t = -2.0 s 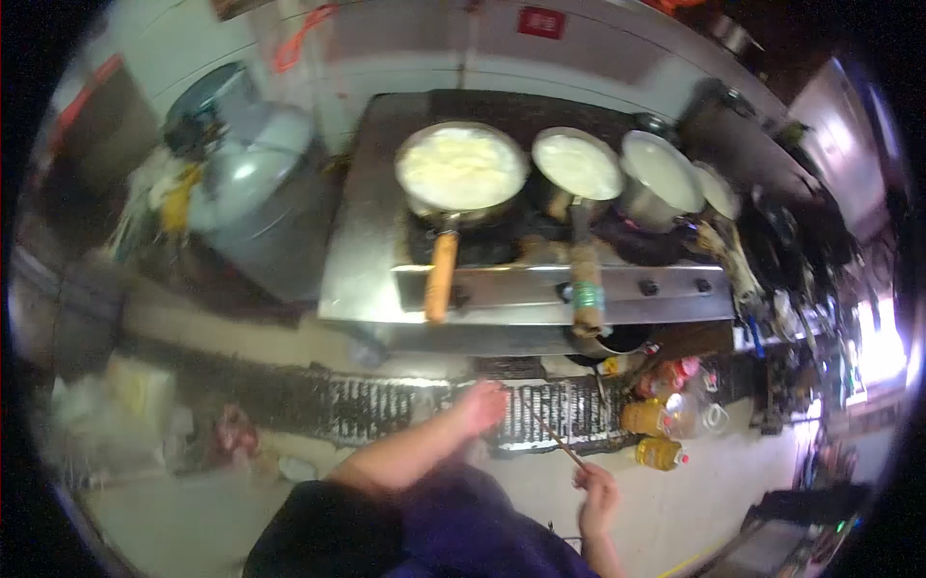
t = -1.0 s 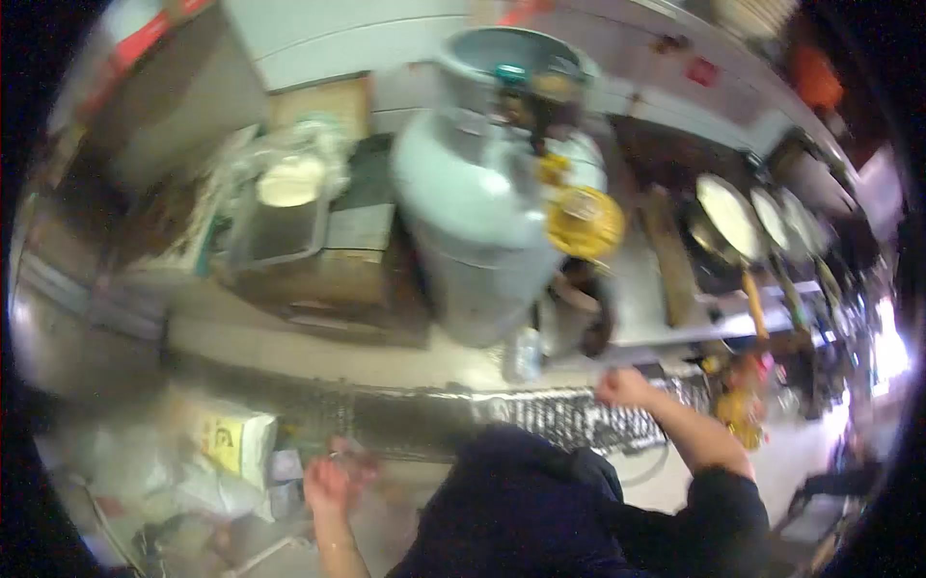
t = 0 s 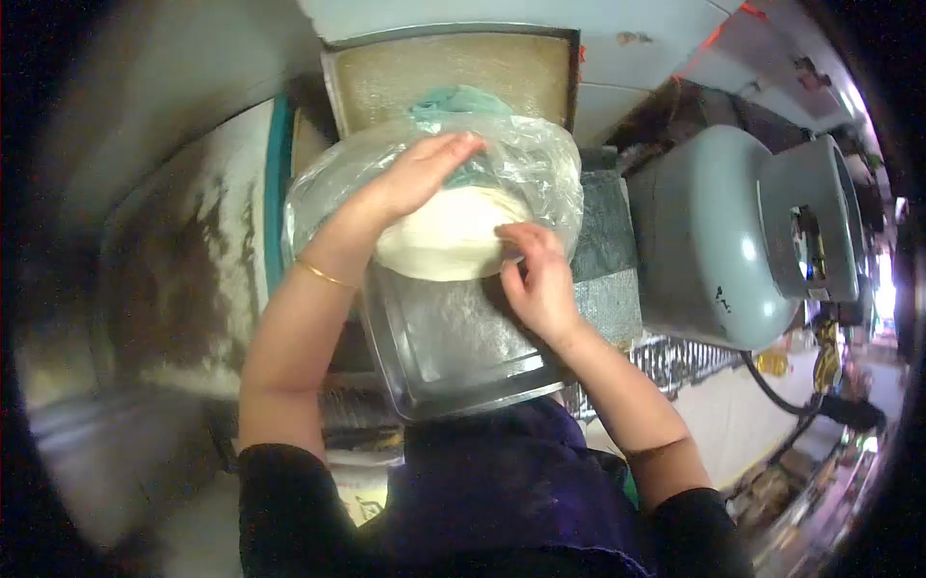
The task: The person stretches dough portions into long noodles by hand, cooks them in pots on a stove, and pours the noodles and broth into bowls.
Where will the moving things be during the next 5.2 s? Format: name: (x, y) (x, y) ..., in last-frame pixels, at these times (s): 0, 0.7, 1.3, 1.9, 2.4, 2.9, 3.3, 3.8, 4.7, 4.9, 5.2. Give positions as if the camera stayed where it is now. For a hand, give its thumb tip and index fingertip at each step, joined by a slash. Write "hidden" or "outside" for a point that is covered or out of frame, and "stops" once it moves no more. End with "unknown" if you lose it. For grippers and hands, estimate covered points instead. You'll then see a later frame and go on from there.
dough portion for one noodle: hidden hidden hidden hidden hidden hidden hidden (446, 323) (523, 343) (504, 363) (700, 478)
stack of flat dough portions: (449, 241) (449, 241) (449, 241) (449, 241) (451, 237) (443, 242) (365, 340) (462, 305) stops
clear plastic sheet: (434, 147) (461, 147) (463, 150) (465, 144) (446, 147) stops
left hand: (468, 140)/(484, 147) (469, 146)/(483, 160) (504, 193)/(501, 192) (506, 192)/(503, 193) (398, 230)/(424, 206) (388, 324)/(376, 284) (298, 338)/(324, 310) (403, 304)/(432, 291) (428, 332)/(384, 274) (505, 367)/(509, 320) (652, 524)/(718, 439)
right hand: (515, 265)/(511, 233) (496, 250)/(515, 222) (486, 245)/(519, 201) (486, 250)/(513, 205) (480, 257)/(508, 220) (466, 276)/(492, 236) (389, 351)/(371, 284) (434, 357)/(428, 326) (566, 358)/(573, 358) (531, 421)/(538, 403) (610, 491)/(595, 457)

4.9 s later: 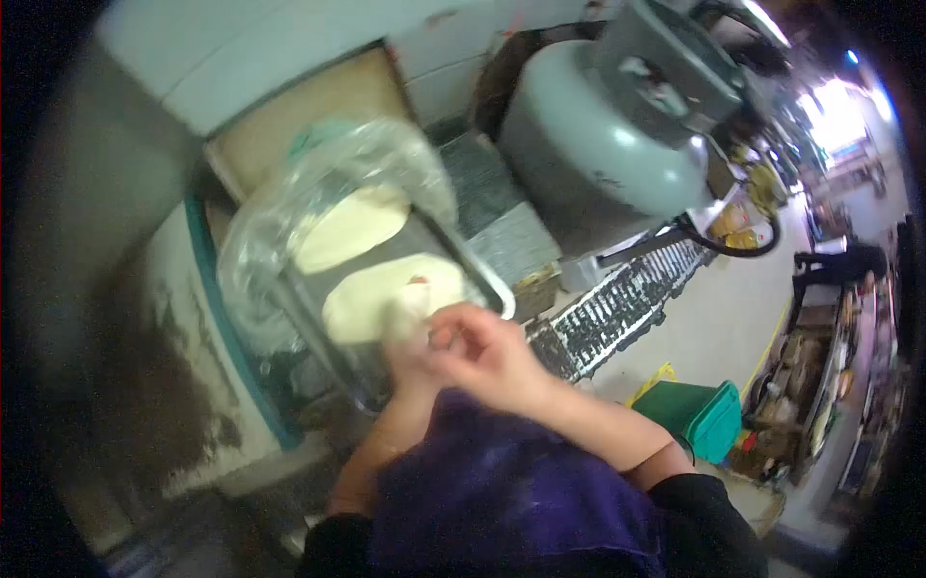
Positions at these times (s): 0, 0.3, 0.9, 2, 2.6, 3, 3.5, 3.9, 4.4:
dough portion for one noodle: (409, 315) (633, 322) (777, 342) (797, 300) (835, 297) (834, 310) (858, 279) (848, 273) (838, 254)
left hand: (417, 321)/(412, 285) (576, 378)/(616, 270) (791, 320)/(791, 320) (801, 243)/(802, 243) (876, 242)/(867, 224) unknown
right hand: (446, 350)/(445, 332) (580, 396)/(547, 370) (783, 356)/(778, 341) (811, 338)/(809, 335) (822, 313)/(820, 311) (815, 325)/(811, 322) (839, 277)/(835, 272) (786, 312)/(780, 308) (747, 327)/(744, 326)

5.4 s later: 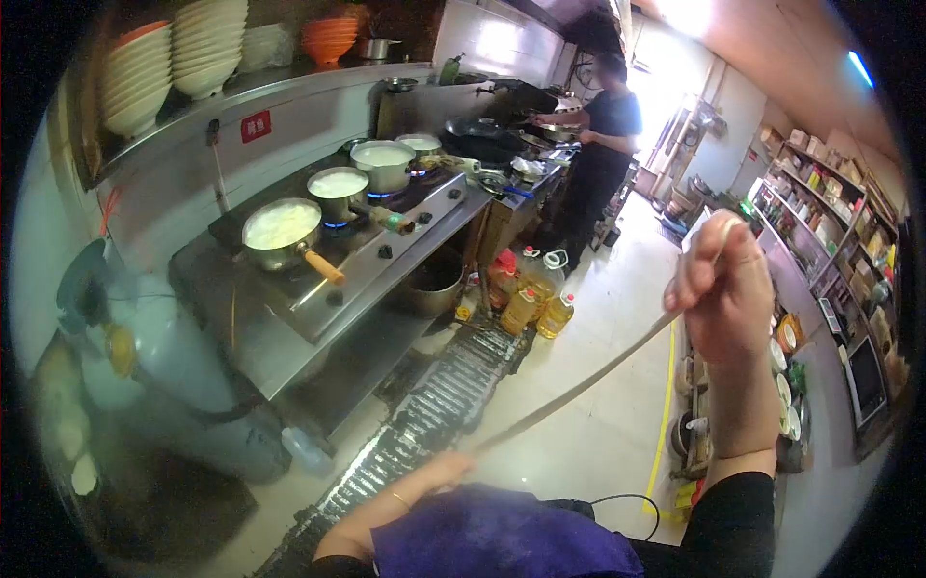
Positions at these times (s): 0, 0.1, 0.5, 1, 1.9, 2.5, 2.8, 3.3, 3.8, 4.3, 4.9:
dough portion for one noodle: (579, 390) (578, 390) (473, 428) (499, 421) (574, 397) (586, 299) (542, 430) (629, 382) (680, 325) (598, 347) (599, 360)
left hand: (473, 464)/(472, 470) (469, 463)/(469, 469) (371, 407)/(378, 410) (215, 318)/(224, 329) outside (286, 25)/(311, 36) (437, 292)/(464, 314) (664, 331)/(656, 334) (649, 384)/(644, 372) (590, 393)/(606, 401) (612, 442)/(627, 375)
right hand: (736, 226)/(696, 254) (737, 225)/(700, 253) (603, 321)/(587, 325) (649, 347)/(642, 344) (792, 285)/(789, 286) (758, 326)/(750, 321) (684, 394)/(672, 397) (624, 394)/(600, 406) (753, 287)/(716, 277) (654, 217)/(643, 224) (604, 438)/(598, 396)

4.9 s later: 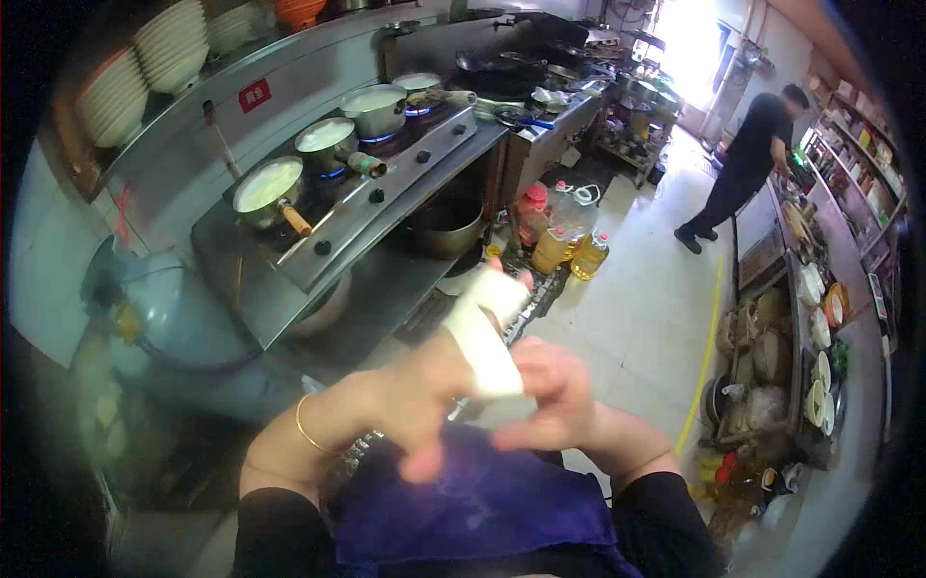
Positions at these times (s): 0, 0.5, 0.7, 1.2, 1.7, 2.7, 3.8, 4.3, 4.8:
dough portion for one noodle: (486, 332) (490, 269) (473, 286) (423, 240) (433, 240) (489, 321) (468, 320) (440, 390) (401, 392)
left hand: (441, 459)/(535, 358) (387, 179)/(403, 177) (374, 175)/(388, 180) (328, 134)/(332, 128) (351, 126)/(362, 117) (511, 308)/(522, 281) (339, 304)/(344, 300) (88, 323)/(91, 313) (36, 352)/(37, 337)
right hand: (495, 438)/(488, 381) (622, 461)/(533, 417) (655, 389)/(519, 332) (478, 371)/(476, 365) (494, 382)/(493, 376) (508, 314)/(511, 305) (608, 307)/(595, 307) (727, 310)/(728, 320) (695, 260)/(694, 264)

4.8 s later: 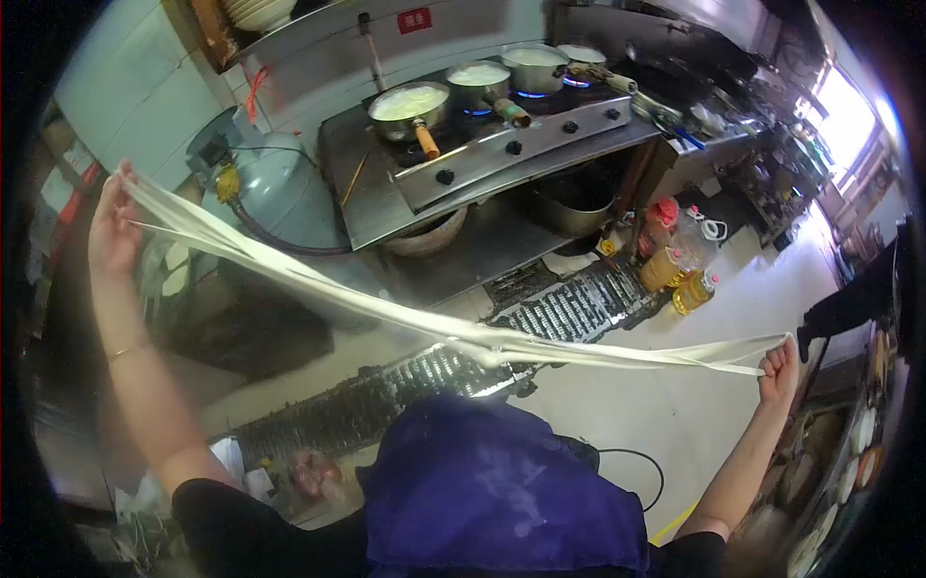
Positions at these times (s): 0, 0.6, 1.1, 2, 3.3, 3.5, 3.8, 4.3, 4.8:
wooden chopsticks: (352, 184) (352, 184) (356, 164) (493, 88) (661, 259) (757, 335) (813, 446) (816, 496) hidden
saucepan with light wooden handle: (409, 111) (409, 111) (409, 111) (411, 109) (576, 259) (671, 302) (784, 383) (826, 475) (842, 495)
dough portion for one noodle: (463, 335) (399, 300) (378, 226) (371, 229) (371, 229) hidden hidden hidden hidden
batch of cooked noodles: (408, 103) (408, 103) (408, 103) (411, 101) (580, 259) (679, 306) (788, 388) (827, 472) (842, 493)
left hand: (117, 178)/(123, 166) (329, 191)/(326, 198) (352, 178)/(349, 175) (414, 132)/(422, 133) (492, 311)/(494, 304) (607, 337)/(607, 330) (763, 400)/(764, 392) (823, 465)/(819, 463) (838, 505)/(837, 502)
right hand: (788, 339)/(786, 343) (407, 197)/(418, 194) (362, 215)/(352, 204) (495, 100)/(490, 92) (679, 290)/(682, 286) (763, 356)/(767, 351) (823, 462)/(818, 457) (817, 519)/(818, 512) unknown

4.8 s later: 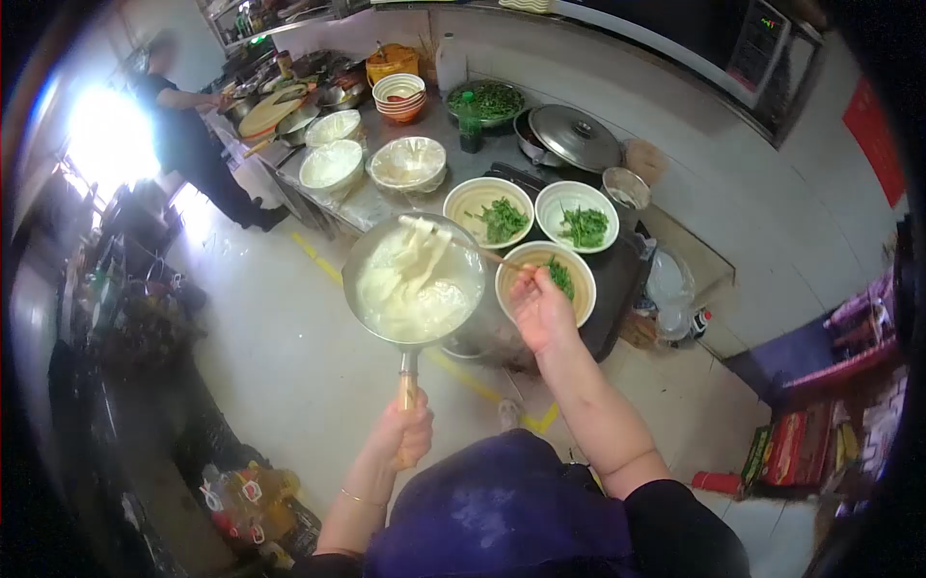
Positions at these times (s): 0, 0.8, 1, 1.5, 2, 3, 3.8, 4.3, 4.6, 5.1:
wooden chopsticks: (492, 259) (527, 214) (536, 212) (530, 214) (507, 215) (551, 213) (326, 388) outside hidden hidden
saucepan with light wooden handle: (414, 280) (416, 205) (413, 205) (410, 208) (412, 208) (416, 203) (239, 470) outside hidden hidden
batch of cooked noodles: (411, 282) (420, 217) (423, 215) (432, 218) (453, 213) (488, 215) (488, 215) hidden hidden hidden
left hand: (424, 410)/(418, 408) (449, 279)/(442, 279) (446, 276)/(439, 277) (447, 280)/(437, 280) (450, 281)/(441, 279) (454, 272)/(446, 275) outside/(329, 569) outside unknown
right hand: (540, 270)/(530, 269) (565, 218)/(560, 221) (563, 211)/(557, 217) (560, 213)/(552, 217) (523, 226)/(519, 214) (569, 234)/(568, 222) (373, 414)/(363, 405) outside unknown

